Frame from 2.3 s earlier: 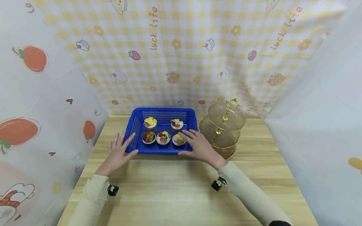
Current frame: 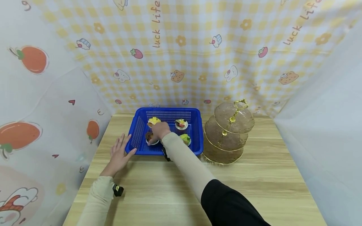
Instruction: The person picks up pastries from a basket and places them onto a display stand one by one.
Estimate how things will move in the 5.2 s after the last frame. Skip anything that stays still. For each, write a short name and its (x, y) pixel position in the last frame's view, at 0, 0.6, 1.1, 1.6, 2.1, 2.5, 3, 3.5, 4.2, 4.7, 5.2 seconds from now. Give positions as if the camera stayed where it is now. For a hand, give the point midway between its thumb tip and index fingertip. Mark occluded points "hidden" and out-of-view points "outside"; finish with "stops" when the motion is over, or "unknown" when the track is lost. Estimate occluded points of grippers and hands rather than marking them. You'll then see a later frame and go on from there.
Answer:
chocolate cupcake with mixed fruit: (151, 138) (151, 139) (151, 136) (152, 130) (161, 125) (169, 121) (189, 113) (212, 112) (229, 113) (225, 113) (224, 114)
right hand: (150, 141) (150, 142) (151, 141) (153, 136) (164, 130) (170, 126) (191, 118) (214, 118) (227, 122) (223, 122) (222, 120)

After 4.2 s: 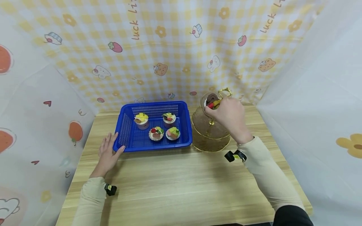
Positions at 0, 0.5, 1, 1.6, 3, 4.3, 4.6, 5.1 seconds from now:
right hand: (212, 112) (208, 112) (207, 111) (207, 112) (176, 126) (148, 131) (150, 132) (154, 134)

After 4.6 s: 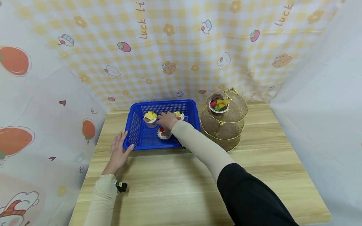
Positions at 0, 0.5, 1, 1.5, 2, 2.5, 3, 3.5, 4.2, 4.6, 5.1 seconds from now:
white cream cupcake with strawberry: (164, 132) (164, 132) (164, 133) (162, 133) (161, 130) (161, 124) (161, 117) (167, 117) (183, 134) (208, 138) (235, 121)
right hand: (159, 131) (163, 133) (164, 132) (162, 132) (160, 130) (159, 127) (158, 118) (164, 119) (182, 136) (206, 140) (234, 123)

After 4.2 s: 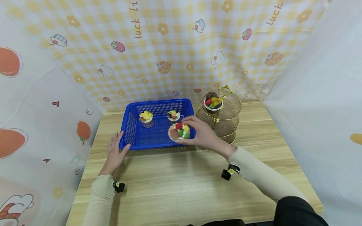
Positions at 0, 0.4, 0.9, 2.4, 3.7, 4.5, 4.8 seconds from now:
white cream cupcake with strawberry: (179, 132) (203, 135) (229, 118) (237, 100) stops
right hand: (178, 134) (202, 138) (228, 120) (235, 102) (238, 103) (232, 114) (215, 121)

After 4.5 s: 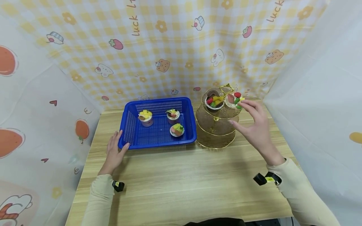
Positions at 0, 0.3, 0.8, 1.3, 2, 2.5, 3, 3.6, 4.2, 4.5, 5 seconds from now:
right hand: (232, 113) (214, 120) (184, 125) (173, 128) (171, 127) (173, 130) (170, 132) (170, 133) (173, 134) (173, 131) (173, 127)

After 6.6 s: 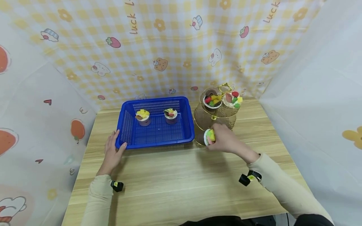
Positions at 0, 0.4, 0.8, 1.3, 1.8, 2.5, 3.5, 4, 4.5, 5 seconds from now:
cupcake with pink, yellow and green topping: (210, 137) (230, 124) (233, 121) (229, 120) (229, 119) (225, 118) hidden hidden hidden hidden
right hand: (209, 141) (229, 130) (233, 125) (232, 120) (228, 116) (224, 115) (225, 113) (224, 107) (225, 109) (229, 115)

